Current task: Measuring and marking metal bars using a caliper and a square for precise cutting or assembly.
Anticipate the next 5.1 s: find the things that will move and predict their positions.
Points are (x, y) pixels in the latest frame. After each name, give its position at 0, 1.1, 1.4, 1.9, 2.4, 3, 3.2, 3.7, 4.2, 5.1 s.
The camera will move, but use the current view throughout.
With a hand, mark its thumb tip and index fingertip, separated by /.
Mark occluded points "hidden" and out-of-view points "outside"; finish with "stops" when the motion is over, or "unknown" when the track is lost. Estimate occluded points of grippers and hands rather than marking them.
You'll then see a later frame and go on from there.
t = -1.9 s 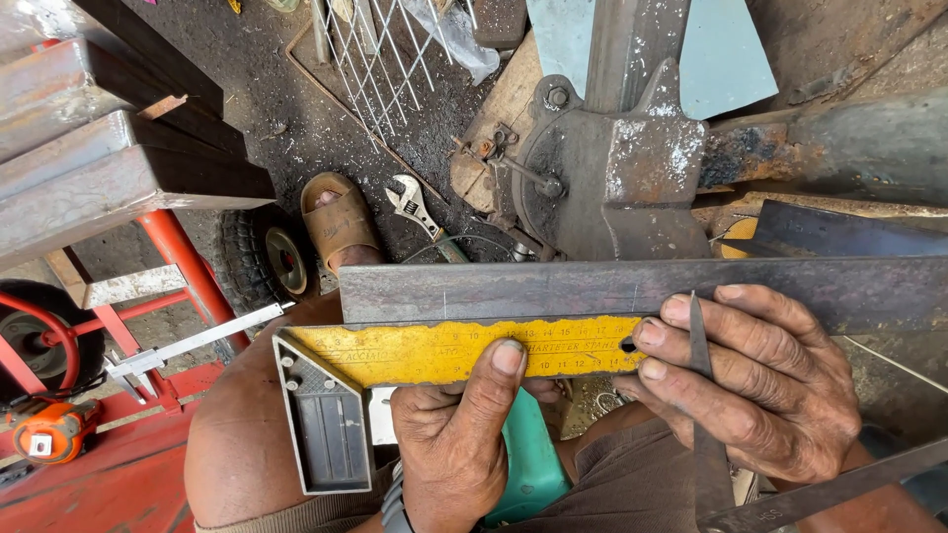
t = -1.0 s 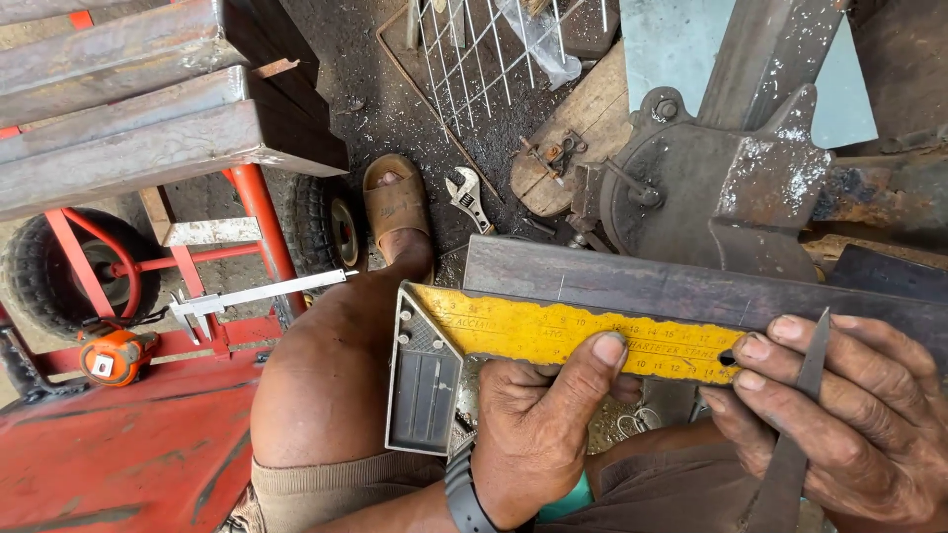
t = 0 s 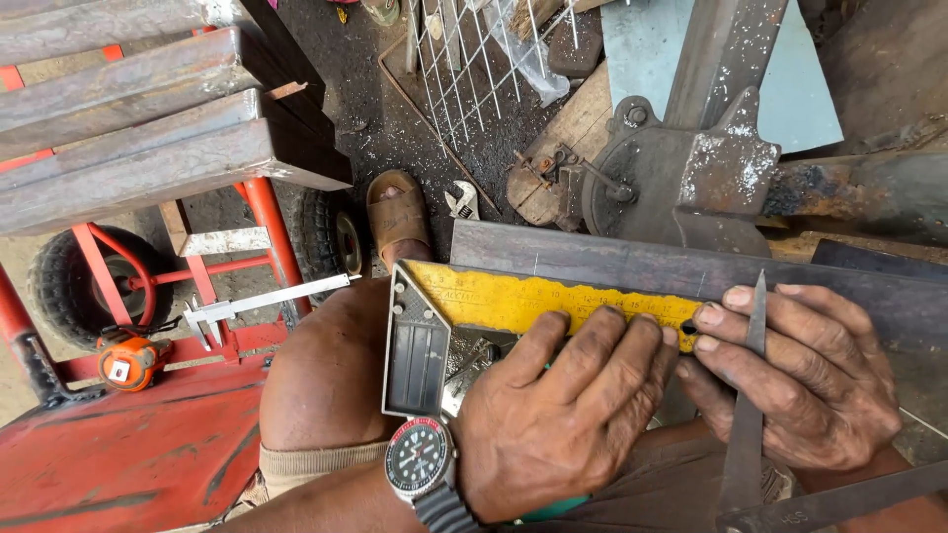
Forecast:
large steel dividers: (744, 449) (752, 440) (752, 437) (753, 432) (758, 434) (813, 372) (798, 332) (795, 312) (845, 341) (806, 354)
left hand: (659, 397)/(674, 345) (594, 318)/(617, 358) (591, 321)/(615, 350) (592, 319)/(617, 352) (627, 313)/(635, 318) (631, 314)/(645, 334) (630, 313)/(647, 342) (631, 314)/(644, 323) (628, 315)/(640, 352) (622, 317)/(646, 320)
right hand: (681, 382)/(703, 343) (685, 382)/(714, 355) (692, 391)/(710, 358) (694, 381)/(713, 360) (694, 380)/(716, 359) (732, 369)/(679, 312) (675, 314)/(628, 300) (640, 296)/(598, 293) (698, 306)/(656, 305) (659, 322)/(611, 302)

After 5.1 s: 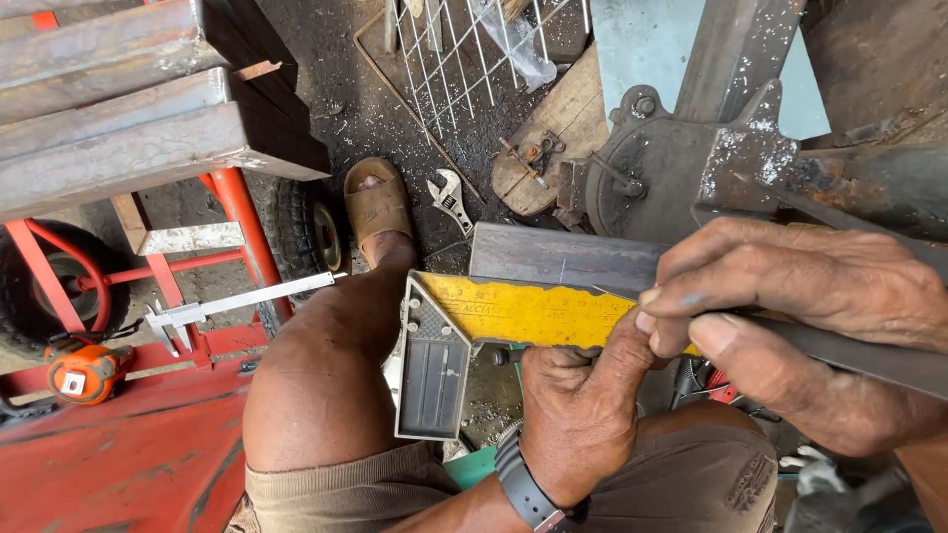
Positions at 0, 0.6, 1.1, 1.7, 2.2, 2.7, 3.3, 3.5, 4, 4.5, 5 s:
yellow try square with metal handle: (526, 314) (522, 314) (524, 314) (551, 391) (599, 456) (544, 341) (536, 316) (531, 311) (536, 309) (522, 304) (524, 306)
large steel dividers: (874, 360) (836, 381) (879, 396) outside outside (913, 445) (863, 449) (857, 448) (864, 446) (833, 443) (800, 426)
left hand: (646, 315)/(668, 317) (646, 318)/(659, 308) (647, 316)/(664, 329) (679, 407)/(663, 437) (730, 461)/(706, 457) (632, 340)/(641, 390) (637, 314)/(650, 362) (631, 311)/(642, 350) (634, 309)/(647, 353) (620, 312)/(639, 355) (628, 319)/(645, 361)
right hand: (704, 325)/(646, 303) (654, 329)/(608, 299) (730, 340)/(680, 316) (866, 382)/(856, 320) (810, 407)/(820, 349) (721, 399)/(768, 334) (691, 361)/(742, 313) (690, 363)/(737, 315) (693, 352)/(743, 313) (700, 363)/(738, 309) (710, 356)/(744, 306)

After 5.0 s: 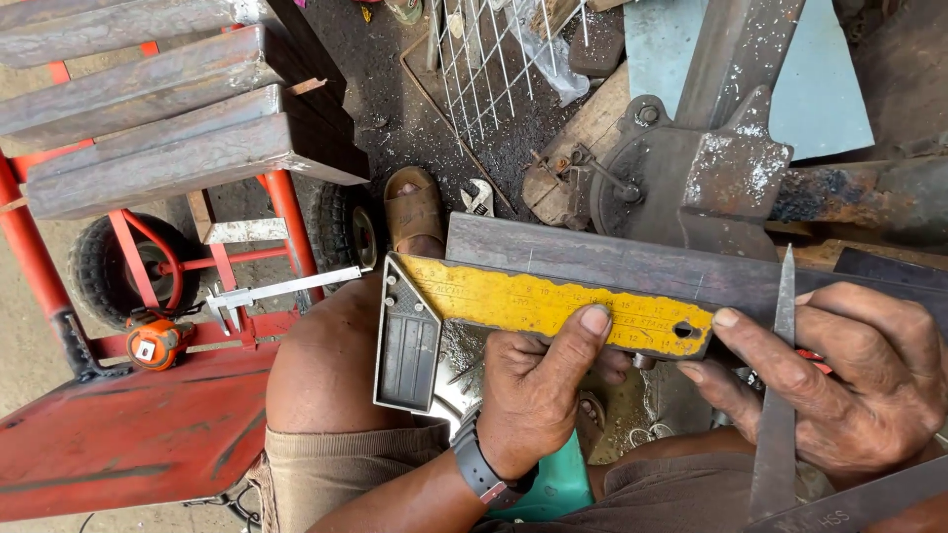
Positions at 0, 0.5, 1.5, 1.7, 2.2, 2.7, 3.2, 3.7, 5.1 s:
yellow try square with metal handle: (508, 302) (509, 300) (505, 297) (507, 298) (506, 297) (509, 297) (427, 381) (589, 127) (780, 203)
large steel dividers: (778, 441) (779, 441) (909, 506) outside outside outside outside outside outside
left hand: (601, 318)/(621, 363) (602, 313)/(625, 357) (601, 305)/(626, 359) (603, 305)/(626, 357) (604, 306)/(630, 359) (605, 307)/(633, 367) (536, 418)/(550, 439) (518, 234)/(544, 150) (651, 217)/(651, 210)
right hand: (694, 365)/(725, 315) (693, 361)/(728, 318) (758, 401)/(768, 336) (794, 387)/(761, 319) (723, 332)/(674, 301) (814, 348)/(757, 331) (835, 479)/(828, 437) (846, 392)/(875, 360) (858, 269)/outside

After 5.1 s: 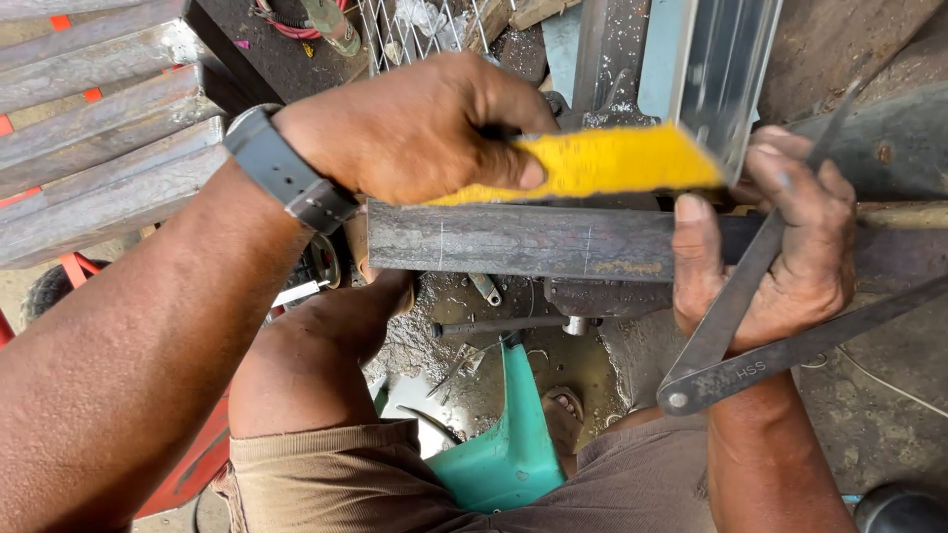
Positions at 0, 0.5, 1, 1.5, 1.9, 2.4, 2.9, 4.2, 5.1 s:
yellow try square with metal handle: (630, 160) (332, 227) (410, 261) (426, 257) (436, 259) (454, 269) (447, 263) stops
large steel dividers: (778, 311) (746, 349) (691, 364) (692, 359) (698, 361) (694, 360) stops
left hand: (533, 184)/(536, 180) (416, 242)/(398, 231) (479, 254)/(485, 294) (484, 260)/(501, 278) (494, 261)/(512, 294) (495, 283)/(538, 330) (358, 290)/(366, 245) (382, 262)/(383, 256) (391, 261)/(392, 238)
right hand: (692, 204)/(758, 162) (645, 268)/(661, 226) (594, 298)/(601, 268) (592, 299)/(599, 265) (590, 302)/(606, 272) (585, 294)/(605, 275) (580, 307)/(601, 276) stops

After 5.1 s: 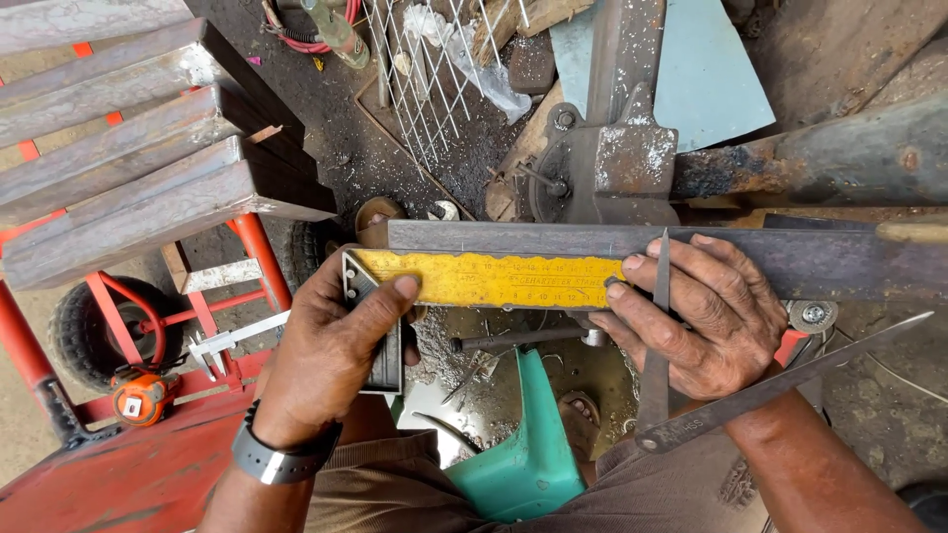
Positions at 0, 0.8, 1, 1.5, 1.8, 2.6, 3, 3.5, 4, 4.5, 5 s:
left hand: (410, 282)/(410, 257) (414, 285)/(414, 266) (414, 284)/(413, 266) (413, 283)/(409, 273) (409, 284)/(416, 265) (410, 297)/(406, 281) (408, 293)/(407, 274) (407, 293)/(406, 276) (409, 294)/(408, 274) stops

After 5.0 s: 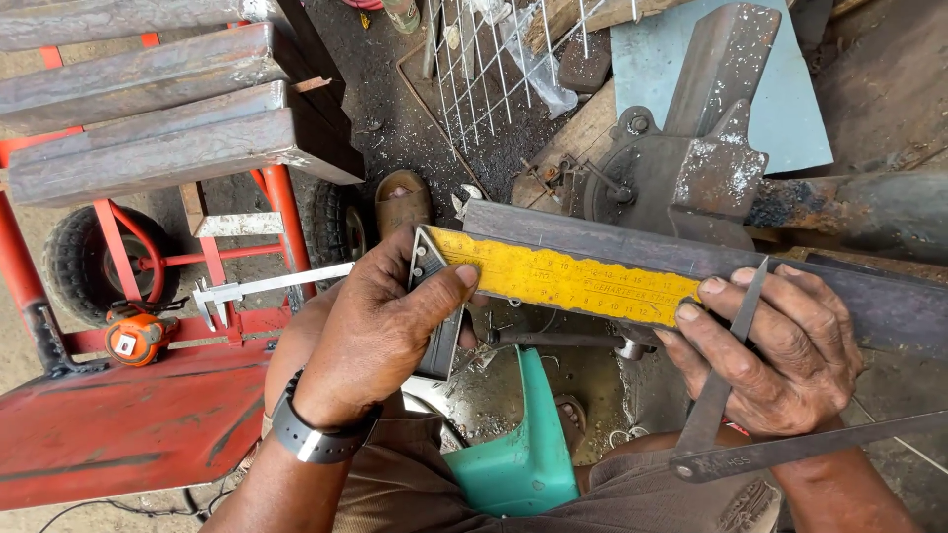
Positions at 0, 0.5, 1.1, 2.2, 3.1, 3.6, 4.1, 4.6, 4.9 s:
large steel dividers: (758, 407) (753, 401) (756, 404) (769, 407) (749, 410) (713, 400) (722, 411) (729, 409) (847, 462)
left hand: (473, 271)/(476, 261) (472, 268)/(473, 264) (494, 260)/(483, 262) (483, 261)/(465, 259) (486, 261)/(470, 259) (493, 259)/(474, 261) (607, 411)/(598, 420) (623, 287)/(590, 362) (631, 284)/(620, 348)
right hand: (664, 336)/(683, 316) (662, 342)/(683, 318) (660, 338)/(679, 317) (657, 338)/(686, 314) (655, 334)/(671, 307) (623, 322)/(627, 304) (629, 325)/(632, 307) (652, 325)/(638, 304) (709, 345)/(703, 305)

